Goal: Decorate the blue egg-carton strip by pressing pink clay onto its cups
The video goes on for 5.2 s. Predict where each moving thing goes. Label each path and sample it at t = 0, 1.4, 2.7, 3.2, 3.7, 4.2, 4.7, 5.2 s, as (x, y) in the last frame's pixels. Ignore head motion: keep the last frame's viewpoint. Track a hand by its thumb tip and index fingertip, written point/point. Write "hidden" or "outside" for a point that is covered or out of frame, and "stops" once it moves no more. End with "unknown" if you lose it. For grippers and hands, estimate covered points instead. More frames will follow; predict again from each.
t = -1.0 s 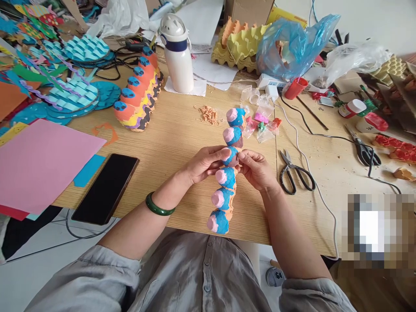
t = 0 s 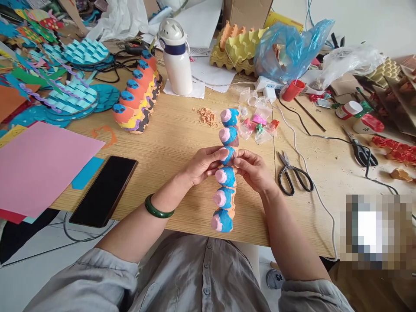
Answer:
blue and pink egg-carton strip: (227, 170) (231, 170) (223, 170) (225, 170) (225, 168) (226, 168) (227, 170) (218, 172)
small piece of brown clay: hidden hidden hidden hidden (236, 159) (237, 155) (240, 149) (237, 149)
left hand: (232, 151)/(229, 158) (236, 153)/(233, 159) (229, 149)/(224, 160) (231, 150)/(228, 159) (228, 148)/(222, 159) (234, 153)/(229, 157) (235, 163)/(229, 159) unknown
right hand: (236, 157)/(234, 160) (241, 147)/(235, 159) (230, 164)/(230, 166) (234, 159)/(233, 163) (236, 158)/(232, 162) (238, 153)/(233, 159) (242, 145)/(238, 152) (239, 149)/(235, 151)

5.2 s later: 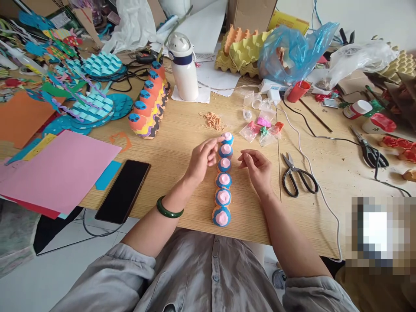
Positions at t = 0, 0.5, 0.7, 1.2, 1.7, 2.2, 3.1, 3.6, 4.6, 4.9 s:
blue and pink egg-carton strip: (224, 176) (224, 176) (224, 176) (224, 176) (224, 176) (227, 173) (228, 176) (227, 176) (235, 174) (235, 174)
small piece of brown clay: (242, 153) (234, 152) (233, 155) (244, 154) (235, 159) (240, 153) (236, 158) (233, 158) hidden hidden
right hand: (243, 153)/(240, 154) (235, 163)/(234, 152) (235, 162)/(232, 156) (244, 154)/(241, 157) (233, 156)/(237, 161) (240, 154)/(239, 154) (244, 164)/(236, 160) (239, 165)/(232, 161) (241, 161)/(234, 159) (238, 161)/(229, 155)

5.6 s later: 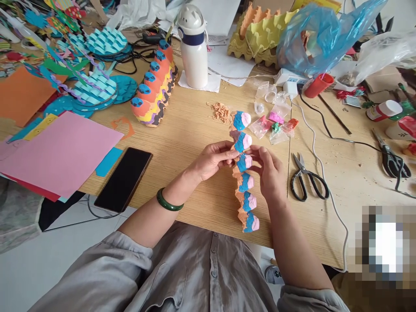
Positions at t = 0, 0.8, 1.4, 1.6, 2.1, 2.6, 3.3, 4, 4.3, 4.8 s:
left hand: (241, 153)/(237, 152) (247, 157)/(239, 162) (246, 159)/(243, 163) (243, 153)/(242, 161) (243, 158)/(240, 161) (245, 157)/(240, 161) (243, 153)/(241, 159) (246, 159)/(243, 162) (248, 164)/(247, 160) (247, 161)/(241, 164)
right hand: (259, 147)/(248, 149) (248, 151)/(242, 154) (255, 148)/(245, 155) (255, 149)/(247, 152) (243, 159)/(245, 152) (251, 152)/(248, 151) (251, 149)/(245, 155) (251, 148)/(244, 158) (253, 147)/(246, 158) (249, 153)/(246, 152)

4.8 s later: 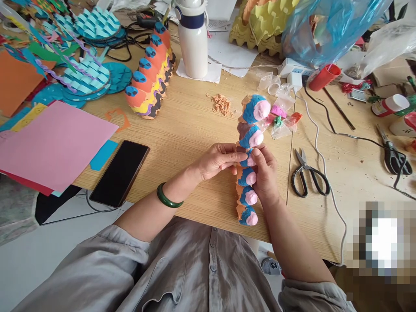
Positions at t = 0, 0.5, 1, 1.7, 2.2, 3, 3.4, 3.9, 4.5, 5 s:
left hand: (250, 156)/(243, 158) (245, 141)/(243, 158) (250, 155)/(242, 160) (248, 152)/(247, 158) (252, 155)/(246, 160) (249, 157)/(243, 161) (248, 148)/(245, 156) (246, 151)/(243, 155) (247, 152)/(245, 155) (250, 153)/(249, 156)
right hand: (251, 148)/(248, 147) (255, 143)/(246, 152) (250, 142)/(243, 155) (263, 138)/(249, 148) (262, 137)/(245, 149) (259, 141)/(249, 154) (263, 142)/(249, 145) (249, 150)/(249, 146) (249, 148)/(248, 146) (260, 141)/(247, 147)

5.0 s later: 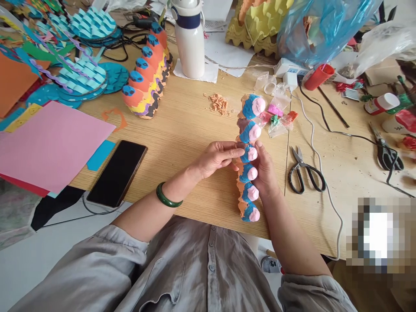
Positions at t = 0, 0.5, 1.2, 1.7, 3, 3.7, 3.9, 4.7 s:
blue and pink egg-carton strip: (249, 161) (251, 161) (239, 152) (242, 161) (239, 162) (234, 163) stops
small piece of brown clay: hidden hidden hidden hidden hidden hidden (251, 139) (243, 145)
left hand: (247, 150)/(247, 154) (250, 151)/(245, 159) (246, 147)/(247, 140) (249, 154)/(246, 149) (247, 155)/(241, 151) (233, 135)/(232, 130) (229, 139)/(239, 125) (243, 143)/(243, 141)
right hand: (258, 138)/(244, 145) (260, 136)/(243, 145) (251, 144)/(249, 134) (251, 142)/(249, 153) (260, 136)/(250, 140) (252, 140)/(249, 141) (251, 144)/(249, 140) (241, 151)/(242, 144)

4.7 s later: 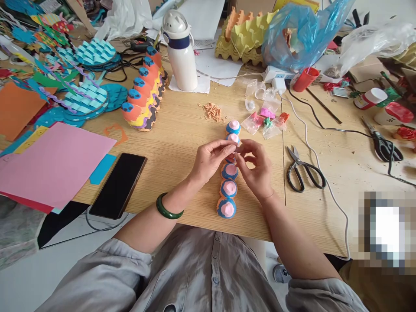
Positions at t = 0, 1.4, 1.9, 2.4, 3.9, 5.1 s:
blue and pink egg-carton strip: (230, 166) (230, 166) (230, 166) (230, 166) (239, 164) (241, 140)
left hand: (236, 146)/(237, 145) (238, 147)/(235, 151) (239, 147)/(236, 151) (222, 138)/(228, 137) (232, 169)/(227, 165) (245, 149)/(240, 155)
right hand: (236, 154)/(236, 147) (236, 155)/(236, 151) (236, 154)/(235, 155) (248, 142)/(243, 144) (246, 147)/(245, 145) (248, 148)/(243, 146)

